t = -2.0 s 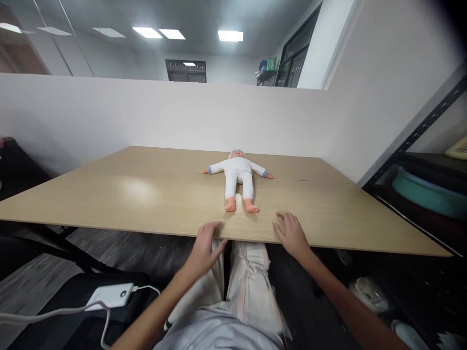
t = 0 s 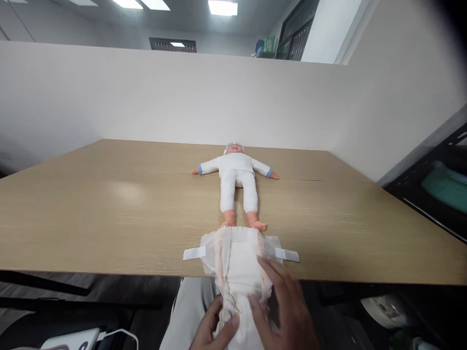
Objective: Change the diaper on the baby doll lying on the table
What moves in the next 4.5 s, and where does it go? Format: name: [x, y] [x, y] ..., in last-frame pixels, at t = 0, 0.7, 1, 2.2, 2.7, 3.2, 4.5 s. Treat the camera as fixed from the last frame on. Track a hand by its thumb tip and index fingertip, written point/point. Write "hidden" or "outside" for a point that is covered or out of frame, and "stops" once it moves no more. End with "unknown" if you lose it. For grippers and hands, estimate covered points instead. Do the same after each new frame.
baby doll in white clothes: [236, 168] [236, 168] [235, 167] [234, 163] [229, 161] [232, 162] [233, 166]
white disposable diaper: [241, 277] [240, 271] [239, 263] [234, 203] [232, 197] stops
left hand: [236, 313]/[236, 294] [214, 211]/[230, 195] [235, 220]/[258, 219] [249, 153]/[250, 150] [249, 159]/[253, 153] [227, 202]/[239, 184] [208, 207]/[224, 201]
right hand: [256, 294]/[260, 261] [228, 274]/[223, 244] [228, 273]/[224, 243] [224, 182]/[224, 174] [239, 184]/[237, 184] [253, 196]/[245, 185] [264, 203]/[250, 203]

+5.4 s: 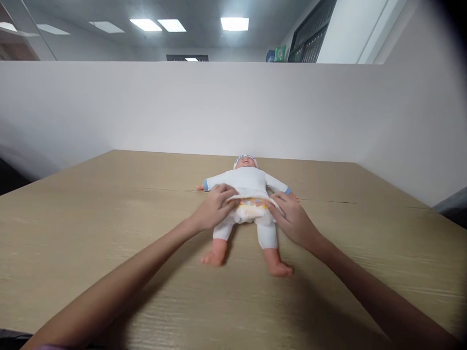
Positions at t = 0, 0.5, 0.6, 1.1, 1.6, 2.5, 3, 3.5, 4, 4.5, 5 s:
white disposable diaper: [248, 211] [246, 201] [246, 206] [248, 217] [247, 226] [247, 227] [249, 218] [244, 218] [242, 225] [242, 222] [240, 221]
left hand: [238, 200]/[241, 201] [241, 180]/[241, 185] [239, 185]/[237, 195] [244, 185]/[243, 181] [275, 213]/[268, 202] [271, 214]/[266, 199] [238, 199]/[239, 193] [211, 216]/[205, 216] [215, 194]/[210, 205] [210, 198]/[206, 207] [209, 203]/[201, 211]

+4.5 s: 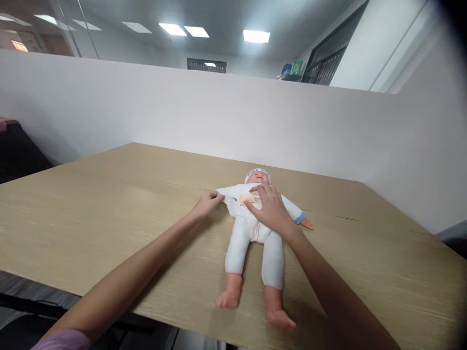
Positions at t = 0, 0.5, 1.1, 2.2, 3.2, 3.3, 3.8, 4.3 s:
left hand: [226, 197]/[221, 205] [224, 202]/[216, 208] [238, 192]/[231, 199] [249, 194]/[244, 192] [258, 238]/[247, 236] [258, 238]/[245, 240] [254, 237]/[249, 236] [254, 238]/[245, 236]
right hand: [248, 201]/[251, 195] [249, 199]/[245, 192] [236, 208]/[239, 216] [265, 198]/[265, 193] [264, 243]/[266, 244] [264, 245]/[265, 244] [264, 250]/[263, 244] [263, 250]/[263, 243]

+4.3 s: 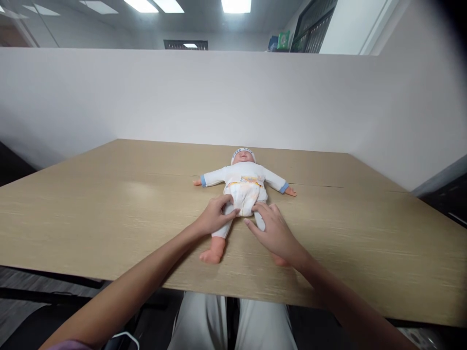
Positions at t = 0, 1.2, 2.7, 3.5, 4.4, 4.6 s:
left hand: [239, 211]/[232, 210] [235, 206]/[227, 200] [239, 205]/[238, 205] [234, 198]/[232, 203] [220, 182]/[214, 173] [220, 183]/[212, 175]
right hand: [249, 220]/[248, 214] [251, 214]/[249, 211] [253, 209]/[254, 211] [254, 209]/[255, 212] [273, 187]/[276, 179] [272, 188]/[274, 183]

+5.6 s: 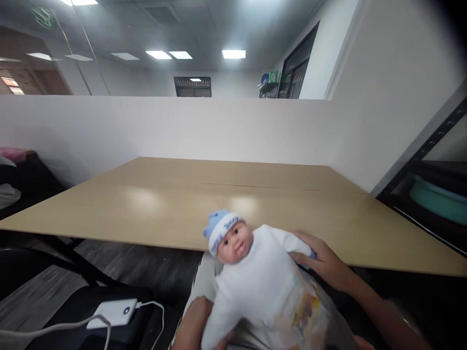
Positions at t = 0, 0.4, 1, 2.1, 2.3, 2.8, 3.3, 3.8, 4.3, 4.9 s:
baby doll in white clothes: [274, 297] [258, 340] [253, 335] [249, 323] [247, 324] [244, 335] [233, 344] [232, 348] stops
white disposable diaper: [310, 321] outside outside outside [294, 348] [271, 305] [255, 274] [259, 269] [259, 270] [258, 276]
left hand: [226, 314]/[225, 301] [227, 295]/[237, 283] outside/[251, 336] outside/[294, 346] outside/[297, 344] outside/[306, 337] outside outside outside outside
right hand: [289, 250]/[282, 241] [262, 304]/[255, 289] [269, 318]/[265, 322] unknown

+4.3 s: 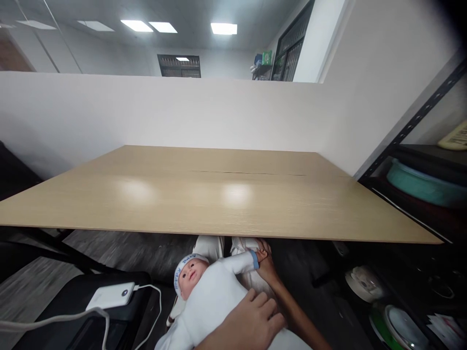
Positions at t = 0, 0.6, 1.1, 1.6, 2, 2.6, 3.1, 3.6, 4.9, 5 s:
baby doll in white clothes: [223, 313] [223, 315] [222, 317] [231, 312] [249, 266] [248, 234] [243, 205] [238, 179] [236, 172] [236, 171]
left hand: [280, 332]/[277, 321] outside/[276, 320] [282, 332]/[280, 321] unknown
right hand: [251, 251]/[250, 241] [277, 253]/[270, 250] [236, 274]/[226, 263] [247, 266]/[237, 244] [270, 230]/[267, 216] [276, 222]/[279, 223] [266, 201]/[271, 203] [256, 179]/[259, 177] [258, 174]/[259, 169] [258, 174]/[259, 169]

